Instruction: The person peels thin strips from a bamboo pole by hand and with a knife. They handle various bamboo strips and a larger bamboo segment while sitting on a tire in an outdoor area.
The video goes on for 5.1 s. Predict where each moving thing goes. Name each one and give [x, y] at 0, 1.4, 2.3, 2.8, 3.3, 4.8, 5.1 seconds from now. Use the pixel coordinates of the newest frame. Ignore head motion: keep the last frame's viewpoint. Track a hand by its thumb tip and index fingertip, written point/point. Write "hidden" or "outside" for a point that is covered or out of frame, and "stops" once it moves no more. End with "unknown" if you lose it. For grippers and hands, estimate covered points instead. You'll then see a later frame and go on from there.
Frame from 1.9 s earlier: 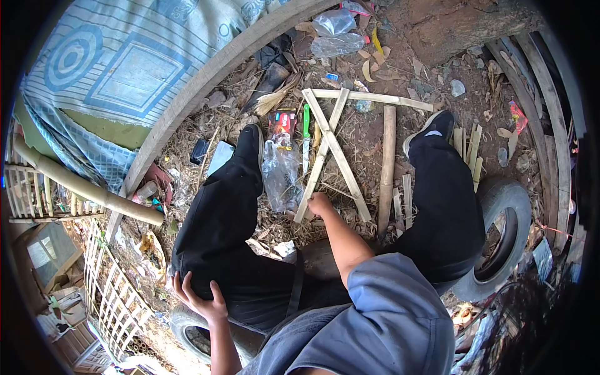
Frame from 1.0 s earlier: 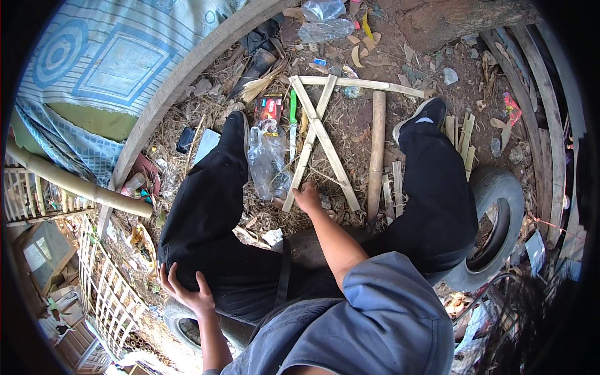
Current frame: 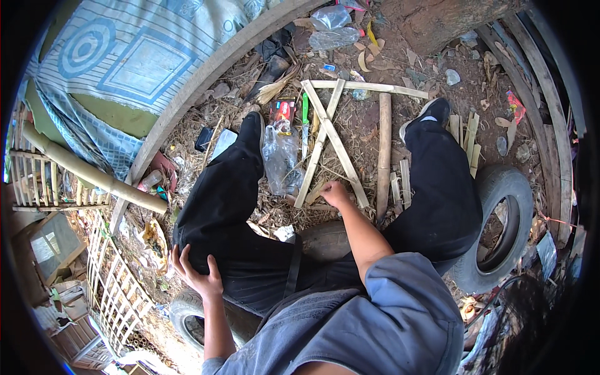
left hand: [209, 256]/[187, 246] [209, 255]/[187, 247] [310, 216]/[300, 201] [306, 213]/[295, 199] [268, 213]/[259, 190] [317, 210]/[301, 209] [307, 215]/[298, 212]
right hand: [319, 193]/[324, 191] [331, 180]/[342, 173] [342, 193]/[351, 186] [343, 190]/[355, 181] [367, 178]/[376, 174] [330, 170]/[340, 161] [328, 168]/[338, 160]

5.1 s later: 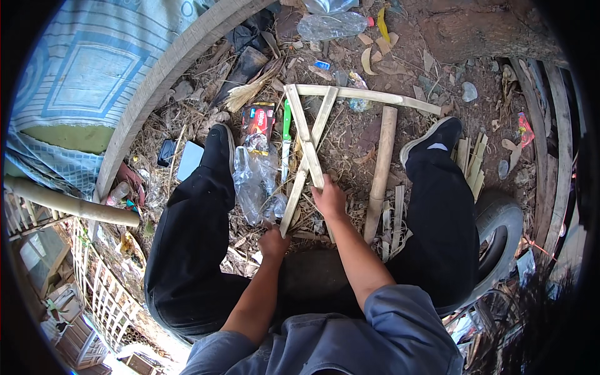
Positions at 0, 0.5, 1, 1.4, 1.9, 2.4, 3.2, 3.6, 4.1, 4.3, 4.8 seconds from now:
left hand: [288, 235]/[277, 231] [291, 233]/[273, 225] [194, 289]/[170, 276] [174, 299]/[155, 293] [171, 298]/[160, 296] [171, 308]/[161, 305] [170, 309]/[161, 307] [173, 310]/[164, 306] [174, 304]/[166, 300] stops
right hand: [312, 187]/[324, 177] [317, 184]/[334, 169] [329, 199]/[342, 186] [354, 140]/[360, 132] [341, 82]/[356, 83] [334, 67]/[350, 62] [349, 84]/[344, 78] [363, 58]/[369, 41] [354, 192]/[362, 186] [331, 213]/[336, 207] [286, 210]/[286, 202]

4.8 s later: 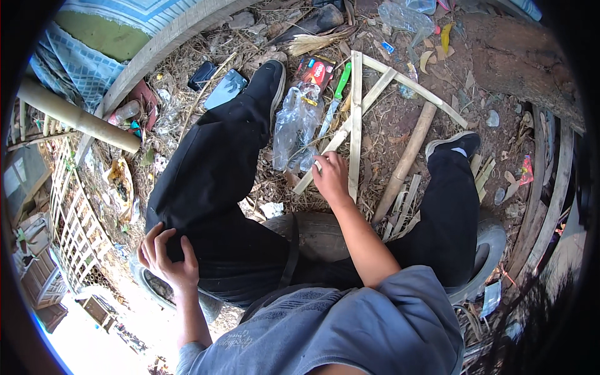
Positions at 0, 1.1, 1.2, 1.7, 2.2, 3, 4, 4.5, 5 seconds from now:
left hand: [180, 236]/[172, 231] [179, 235]/[172, 232] [178, 235]/[171, 232] [175, 238]/[168, 237] [335, 137]/[341, 121] [386, 81]/[386, 75] stops
right hand: [316, 165]/[318, 157] [301, 136]/[301, 140] [325, 131]/[322, 134] [396, 81]/[396, 81] [395, 82]/[396, 81] [392, 80]/[393, 77] [393, 80]/[395, 78] stops

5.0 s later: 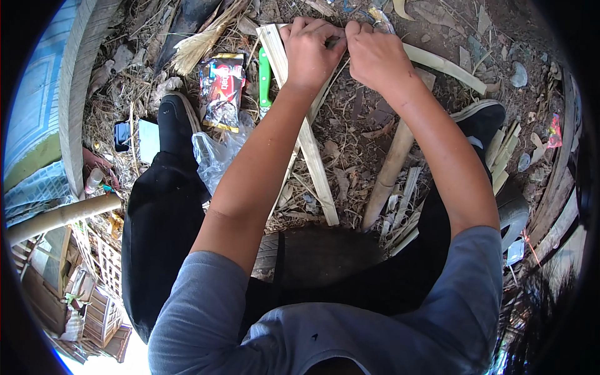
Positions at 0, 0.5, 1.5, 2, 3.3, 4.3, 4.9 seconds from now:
flat bamboo strip: [302, 135] [299, 135] [301, 126] [304, 123] [305, 118] [298, 123] [297, 128]
left hand: [342, 42]/[338, 35] [338, 42]/[333, 26] [293, 162]/[271, 151] [290, 163]/[273, 151] [337, 43]/[335, 35] stops
right hand: [356, 46]/[361, 36] [344, 34]/[352, 36] [357, 50]/[353, 41] [361, 52]/[361, 45] [345, 42]/[352, 48] [344, 36]/[349, 43] [382, 162]/[401, 162]

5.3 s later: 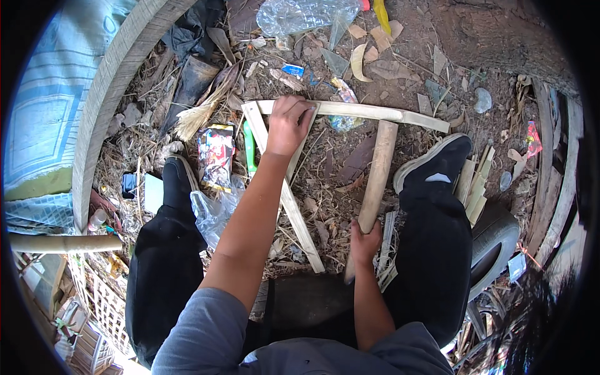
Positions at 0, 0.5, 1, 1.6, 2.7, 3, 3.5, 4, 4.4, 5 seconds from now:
flat bamboo strip: [286, 183] [291, 178] [293, 173] [291, 174] [294, 176] [295, 175] [294, 174] [292, 172] [295, 173] [294, 177]
thick wooden stick: [373, 197] [346, 167] [341, 169] [338, 166] [339, 159] [339, 157] [339, 165] [335, 168] [343, 169] [353, 159]
right hand: [353, 223]/[366, 218] [333, 190]/[349, 182] [330, 188]/[346, 182] [330, 187]/[347, 181] [331, 182]/[346, 173] [330, 180]/[346, 172] [331, 188]/[346, 177] [330, 191]/[344, 183] [330, 191]/[344, 181] [337, 186]/[350, 178]

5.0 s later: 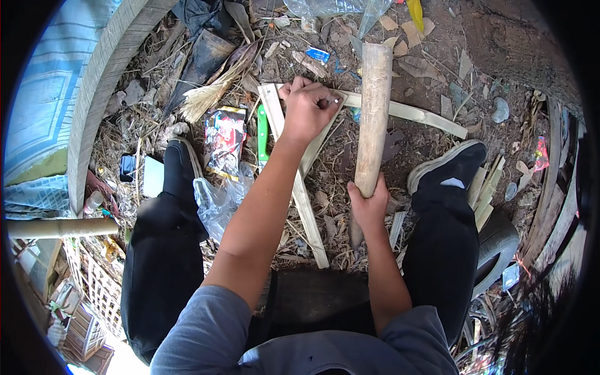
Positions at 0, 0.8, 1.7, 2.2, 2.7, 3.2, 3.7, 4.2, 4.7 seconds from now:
flat bamboo strip: [304, 167] [307, 163] [311, 163] [311, 161] [310, 159] [287, 195] stops
thick wooden stick: [369, 155] [371, 149] [364, 150] [362, 150] [374, 161] [429, 240] [438, 282] [444, 278] [422, 227]
clear plastic bag: [220, 202] [220, 202] [220, 202] [220, 202] [220, 202] [220, 202] [220, 202] [220, 202] [244, 179]
left hand: [339, 105]/[334, 102] [337, 99]/[333, 98] [339, 103]/[337, 99] [338, 103]/[334, 102] [341, 104]/[336, 94] [170, 265]/[142, 256] outside [249, 260]/[232, 242] [252, 193]/[233, 184]
right hand: [350, 181]/[364, 174] [352, 176]/[365, 167] [348, 177]/[362, 170] [348, 177]/[364, 170] [356, 190]/[373, 181] [391, 261]/[408, 243] [407, 295]/[421, 275] [413, 288]/[426, 269] [382, 250]/[394, 234]

